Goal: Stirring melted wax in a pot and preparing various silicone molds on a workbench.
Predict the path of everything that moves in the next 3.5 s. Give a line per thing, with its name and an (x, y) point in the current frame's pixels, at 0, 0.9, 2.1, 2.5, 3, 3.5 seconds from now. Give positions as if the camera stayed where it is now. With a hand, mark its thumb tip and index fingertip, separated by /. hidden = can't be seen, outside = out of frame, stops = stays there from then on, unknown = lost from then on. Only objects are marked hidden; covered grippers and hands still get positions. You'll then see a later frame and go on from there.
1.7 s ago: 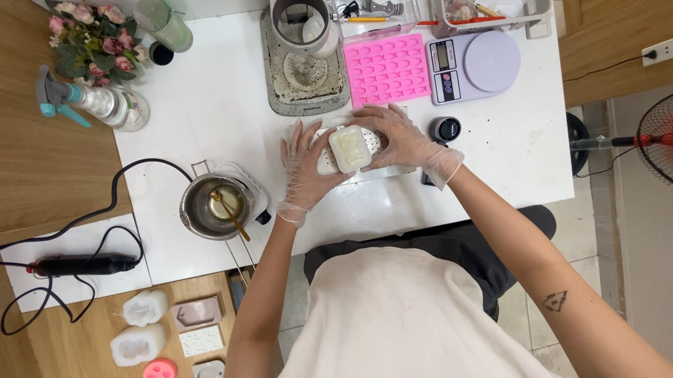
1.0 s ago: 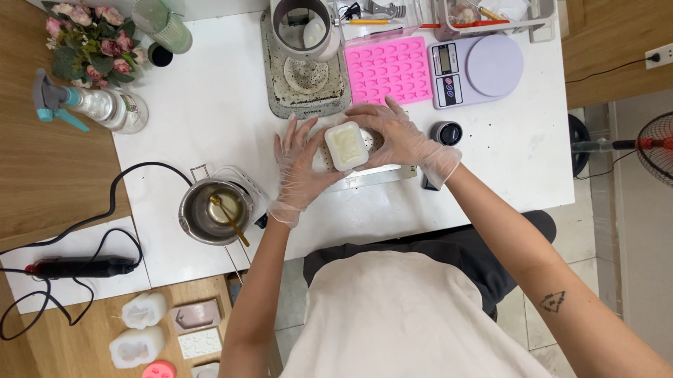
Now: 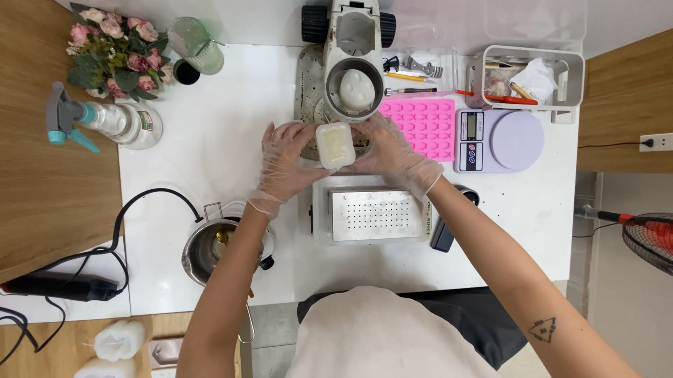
white square mold filled with wax: (335, 145) (323, 131) (324, 110) (323, 96) (323, 89) (307, 78)
left hand: (332, 170)/(321, 123) (316, 154)/(311, 113) (318, 135)/(312, 92) (322, 117)/(310, 78) (320, 112)/(309, 69) (318, 106)/(300, 68)
right hand: (337, 175)/(338, 122) (332, 152)/(338, 113) (324, 131)/(341, 116) (341, 121)/(350, 123) (343, 112)/(348, 121) (353, 118)/(365, 120)

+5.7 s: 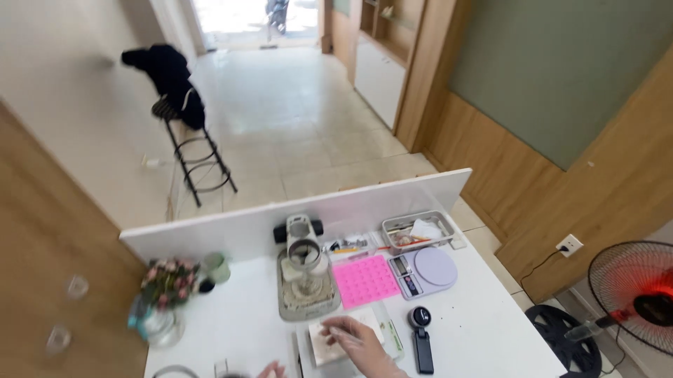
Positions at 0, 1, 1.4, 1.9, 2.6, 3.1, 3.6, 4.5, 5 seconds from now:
mauve rectangular silicone mold: hidden outside outside outside outside outside (348, 336) outside outside
left hand: (267, 373)/(273, 356) outside outside outside outside (315, 376)/(308, 376) outside outside outside
right hand: (334, 335)/(324, 327) outside outside outside outside (360, 364)/(362, 358) (367, 322)/(370, 323) outside outside

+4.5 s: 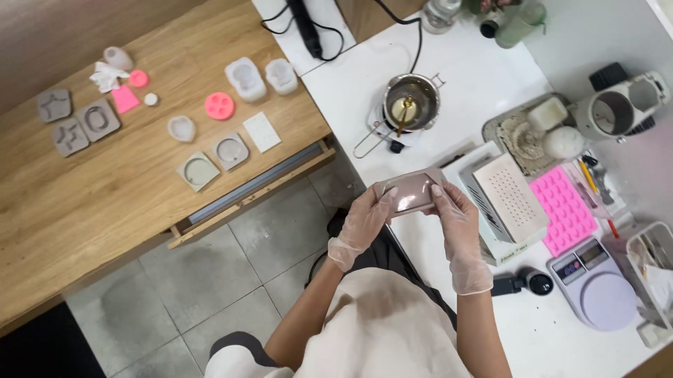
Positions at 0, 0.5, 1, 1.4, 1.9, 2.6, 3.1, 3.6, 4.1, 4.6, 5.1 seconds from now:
mauve rectangular silicone mold: (409, 193) (303, 126) (304, 120) (299, 115) stops
gray-green square mold with round cavity: (198, 171) (198, 171) (198, 171) (192, 177) (237, 168) (497, 220) (515, 193) (520, 195) (528, 196) stops
black hot plate knob: (396, 147) (396, 147) (396, 147) (396, 147) (396, 147) (396, 147) (396, 147) (396, 147) (396, 147) (406, 134) (406, 134)
left hand: (394, 188)/(393, 199) (307, 135)/(306, 138) (299, 138)/(308, 140) (193, 184)/(174, 197) (226, 173)/(221, 171) (442, 214)/(432, 206) (435, 214)/(437, 213) (393, 128)/(365, 118) (371, 115)/(364, 127) (325, 155)/(325, 167) (330, 167)/(326, 175)
right hand: (436, 187)/(436, 179) (415, 199)/(405, 192) (410, 213)/(399, 207) (391, 237)/(380, 233) (388, 223)/(377, 215) (520, 219)/(517, 213) (544, 199)/(553, 194) (544, 202)/(544, 191) (420, 180)/(414, 182) (401, 133)/(401, 138) (409, 137)/(398, 138)

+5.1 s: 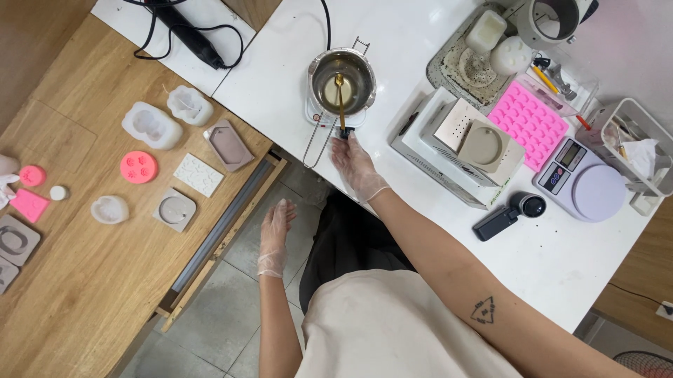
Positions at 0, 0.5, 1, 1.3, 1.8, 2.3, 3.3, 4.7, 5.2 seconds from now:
gold spoon: (341, 101) (341, 101) (341, 101) (341, 101) (341, 101) (341, 101) (341, 101) (359, 93) (357, 77)
wooden drawer: (224, 247) (224, 247) (224, 247) (224, 247) (224, 247) (227, 248) (217, 267) hidden hidden
left hand: (283, 199)/(284, 204) (284, 212)/(281, 215) (269, 217)/(276, 215) (271, 219)/(278, 216) (262, 221)/(269, 216) (261, 214)/(265, 213) (287, 184)/(299, 187) (301, 178)/(303, 171) (268, 178)/(274, 180)
right hand: (352, 132)/(342, 136) (356, 138)/(340, 140) (357, 140)/(339, 141) (359, 140)/(339, 141) (360, 140)/(338, 139) (380, 176)/(361, 174) (389, 189)/(380, 189) (365, 116)/(359, 130) (367, 78)/(370, 73)

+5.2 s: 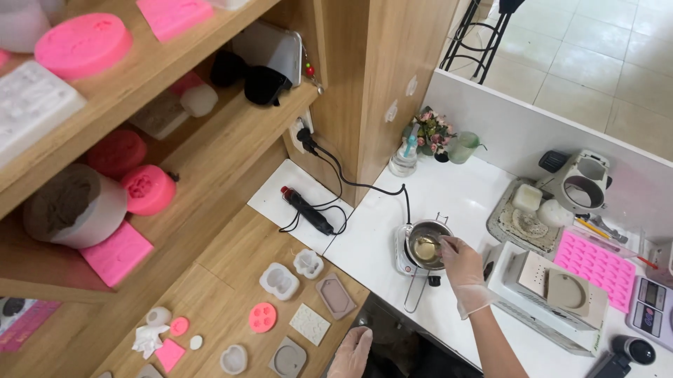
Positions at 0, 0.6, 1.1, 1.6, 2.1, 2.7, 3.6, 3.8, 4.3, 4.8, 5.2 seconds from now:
gold spoon: (432, 244) (428, 241) (437, 239) (434, 235) (436, 248) (436, 249) (436, 256) (445, 261) (446, 262) (440, 259) (431, 260)
left hand: (367, 333)/(367, 333) (405, 291)/(386, 282) (414, 285)/(407, 283) (413, 284)/(407, 282) (413, 289)/(398, 261) (413, 290)/(408, 266) (407, 295)/(406, 269) stops
right hand: (443, 245)/(443, 240) (441, 239)/(430, 240) (456, 237)/(446, 239) (450, 238)/(442, 237) (449, 243)/(449, 247) (449, 246)/(446, 251) (450, 260)/(450, 263) (461, 253)/(462, 258) (457, 251)/(456, 256) (452, 254)/(450, 257) (449, 256)/(443, 262)

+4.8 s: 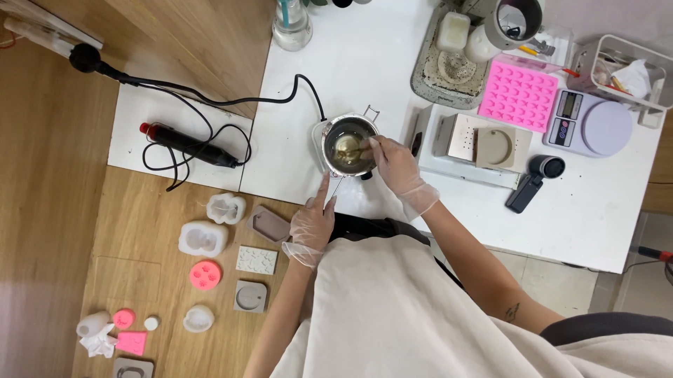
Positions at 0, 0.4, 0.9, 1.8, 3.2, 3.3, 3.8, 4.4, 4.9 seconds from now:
gold spoon: (357, 150) (348, 156) (355, 142) (354, 147) (356, 137) (351, 133) (356, 141) (350, 136) (352, 132)
right hand: (368, 141)/(368, 144) (366, 146)/(362, 153) (368, 140)/(370, 143) (366, 137)/(365, 142) (366, 134)/(366, 137) (367, 131)/(366, 132) stops

